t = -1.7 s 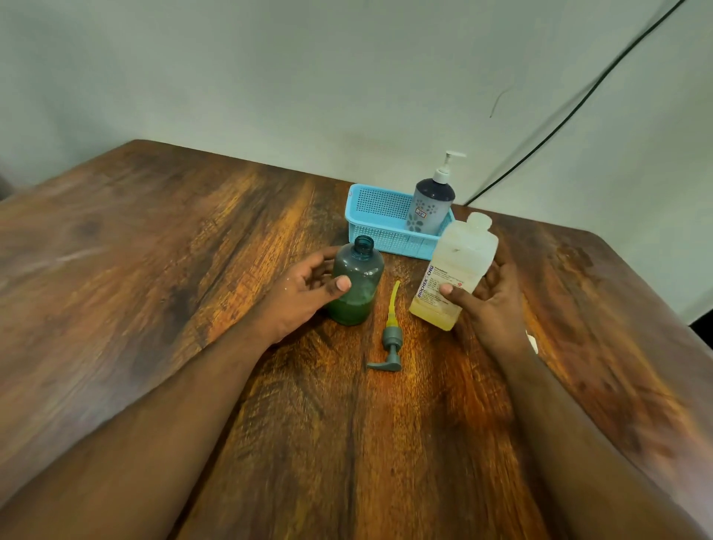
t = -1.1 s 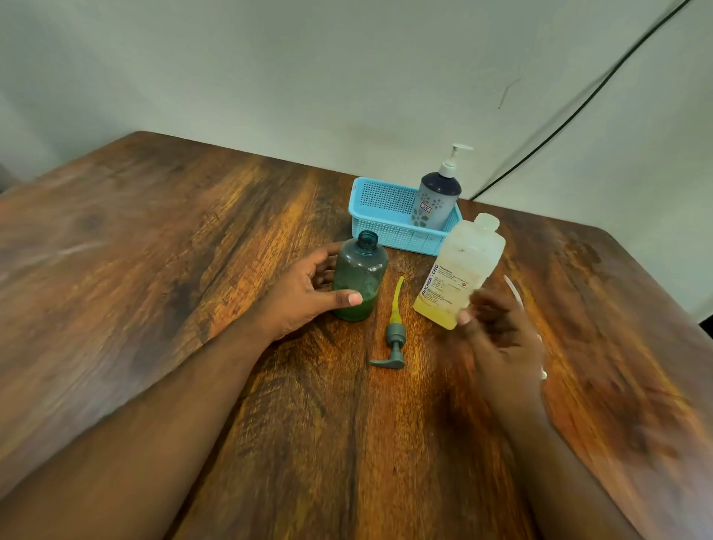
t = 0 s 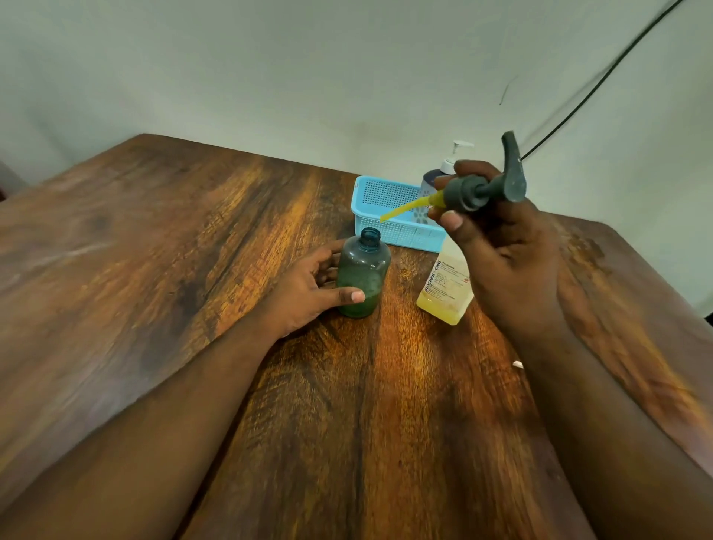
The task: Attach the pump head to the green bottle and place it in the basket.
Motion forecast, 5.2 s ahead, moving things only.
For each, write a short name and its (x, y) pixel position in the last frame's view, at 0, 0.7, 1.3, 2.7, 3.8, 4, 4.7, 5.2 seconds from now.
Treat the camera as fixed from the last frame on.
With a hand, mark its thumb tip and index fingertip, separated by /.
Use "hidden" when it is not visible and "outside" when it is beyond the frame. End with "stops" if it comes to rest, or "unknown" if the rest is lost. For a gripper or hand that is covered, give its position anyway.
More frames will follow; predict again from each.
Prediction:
dark green pump head: (466, 194) (374, 225) (373, 228) (370, 232) (375, 233) (374, 228) (377, 231) (377, 235)
left hand: (359, 299)/(357, 246) (359, 297)/(355, 244) (359, 297)/(355, 246) (359, 297)/(355, 248) (363, 298)/(354, 245) (366, 296)/(357, 246) (369, 289)/(358, 236) (374, 292)/(357, 241)
right hand: (445, 216)/(452, 172) (367, 239)/(366, 218) (365, 238)/(382, 221) (382, 258)/(398, 219) (372, 243)/(370, 208) (365, 241)/(370, 217) (370, 238)/(373, 199) (359, 235)/(365, 211)

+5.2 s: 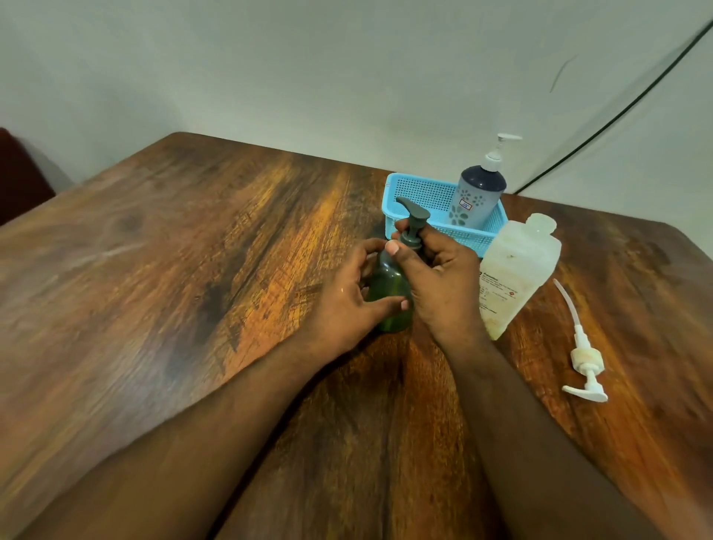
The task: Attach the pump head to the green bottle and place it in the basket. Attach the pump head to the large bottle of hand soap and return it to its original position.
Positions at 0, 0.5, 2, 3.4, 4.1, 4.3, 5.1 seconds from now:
green translucent bottle: (390, 289) (419, 212) (428, 194) stops
dark green pump head: (410, 242) (448, 158) (438, 160) stops
large hand soap bottle: (514, 275) (514, 275) (514, 275) (473, 292) (467, 287) stops
white pump head: (586, 357) (586, 357) (586, 357) outside (582, 149) (510, 196) (498, 221)
left hand: (406, 304)/(388, 247) (377, 292)/(365, 230) (383, 271)/(392, 265) (470, 299)/(452, 236) (461, 297)/(438, 230) stops
right hand: (390, 243)/(398, 216) (425, 151)/(436, 139) (408, 223)/(409, 205) (706, 204)/outside (566, 157)/(562, 122) (493, 197)/(490, 180) (469, 226)/(493, 207)

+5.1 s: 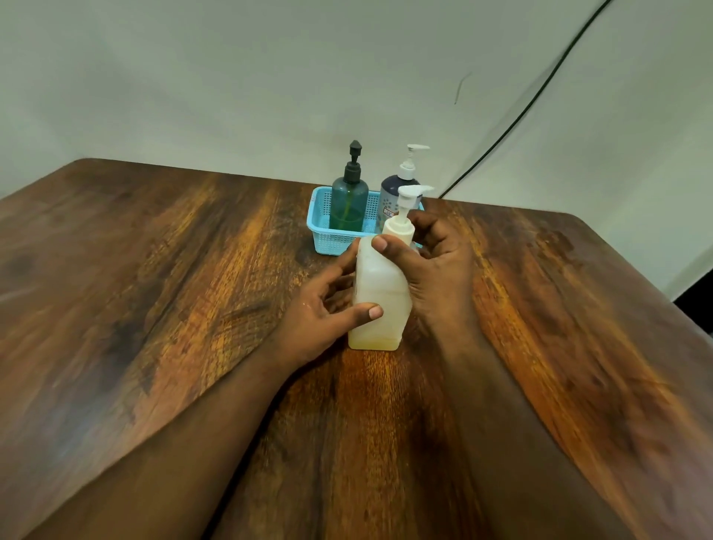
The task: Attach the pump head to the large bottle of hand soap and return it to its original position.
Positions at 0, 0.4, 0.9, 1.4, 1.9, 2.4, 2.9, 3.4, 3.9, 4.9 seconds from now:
large hand soap bottle: (381, 293) (378, 295) (381, 295) (384, 294) (385, 297) (388, 297) (383, 296) (381, 300) (395, 301) (610, 227)
white pump head: (399, 228) (399, 232) (400, 232) (395, 232) (395, 234) (401, 235) (394, 235) (397, 240) (412, 235) (636, 184)
left hand: (382, 308)/(359, 242) (378, 310)/(357, 243) (377, 311)/(359, 245) (374, 311)/(359, 247) (381, 311)/(361, 244) (389, 310)/(364, 241) (381, 311)/(362, 248) (388, 321)/(365, 252) (376, 318)/(372, 272) (564, 301)/(542, 255)
right hand: (376, 236)/(398, 215) (372, 240)/(436, 195) (374, 242)/(430, 193) (404, 237)/(411, 208) (369, 247)/(387, 218) (388, 251)/(396, 207) (383, 242)/(390, 216) (382, 243)/(391, 217) (386, 321)/(428, 252) (580, 228)/(629, 211)

